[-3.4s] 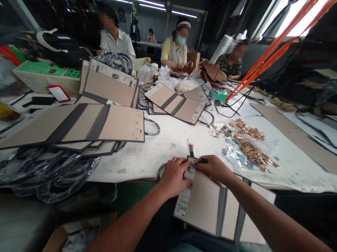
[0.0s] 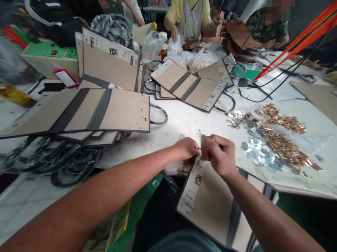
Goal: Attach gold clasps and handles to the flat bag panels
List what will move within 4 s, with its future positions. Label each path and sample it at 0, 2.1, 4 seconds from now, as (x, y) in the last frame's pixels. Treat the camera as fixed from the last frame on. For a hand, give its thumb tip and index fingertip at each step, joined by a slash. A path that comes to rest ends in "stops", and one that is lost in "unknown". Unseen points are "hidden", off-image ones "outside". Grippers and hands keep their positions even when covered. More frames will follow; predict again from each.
beige bag panel with black stripes and handles: (84, 111) (78, 116) (113, 114)
right hand: (213, 137)/(218, 156) (201, 126)/(199, 130) unknown

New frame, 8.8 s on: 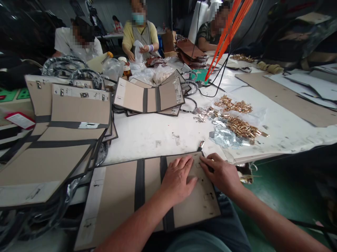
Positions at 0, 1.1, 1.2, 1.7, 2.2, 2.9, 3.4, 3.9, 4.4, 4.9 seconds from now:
beige bag panel with black stripes and handles: (153, 194) (152, 187) (152, 188) (151, 191) (151, 194) (150, 194) (146, 181) (152, 197) (153, 192) (153, 190)
wooden-handled hand tool: hidden hidden hidden hidden hidden hidden hidden (212, 155) (205, 154) (197, 157)
left hand: (196, 178)/(195, 160) (193, 176)/(195, 159) (193, 176)/(195, 159) (193, 176)/(193, 158) (195, 178)/(192, 159) (196, 180)/(191, 158) (179, 184)/(182, 161) (198, 181)/(194, 160) stops
right hand: (203, 163)/(200, 157) (203, 166)/(199, 161) (202, 166)/(199, 162) (229, 147)/(226, 144) (227, 147)/(227, 148) (196, 160)/(196, 162) unknown

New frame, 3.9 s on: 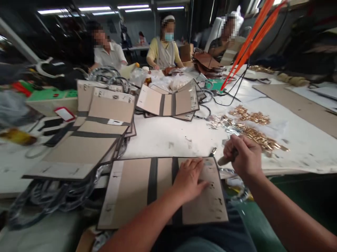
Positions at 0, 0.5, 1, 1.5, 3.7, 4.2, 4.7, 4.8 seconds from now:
beige bag panel with black stripes and handles: (164, 191) (166, 186) (165, 185) (167, 188) (163, 189) (166, 187) (166, 185) (166, 183)
wooden-handled hand tool: (227, 157) (220, 157) (212, 157) (208, 157) hidden hidden hidden hidden
left hand: (210, 183)/(207, 163) (209, 181)/(207, 161) (208, 182)/(206, 160) (209, 182)/(205, 161) (209, 221)/(210, 189) (210, 221)/(215, 189) (209, 216)/(215, 184) (209, 216)/(215, 183)
right hand: (235, 138)/(237, 152) (232, 139)/(235, 151) (210, 141)/(218, 156) (198, 144)/(208, 159) unknown

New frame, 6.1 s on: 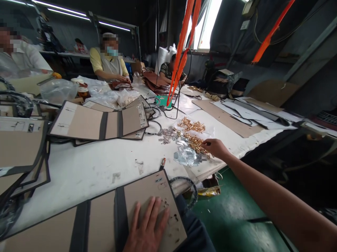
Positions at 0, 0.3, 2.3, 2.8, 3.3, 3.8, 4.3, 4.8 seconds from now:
beige bag panel with black stripes and handles: (103, 224) (102, 224) outside outside outside outside outside outside
wooden-handled hand tool: hidden hidden hidden hidden hidden hidden (187, 200) (177, 195)
left hand: (167, 234)/(168, 210) (165, 233)/(168, 211) outside/(166, 222) unknown
right hand: (203, 146)/(202, 147) (194, 152)/(192, 151) (169, 199)/(172, 196) (167, 208)/(163, 209) (167, 205)/(163, 205) (169, 205)/(164, 206) (167, 185)/(176, 191) (188, 169)/(193, 180)

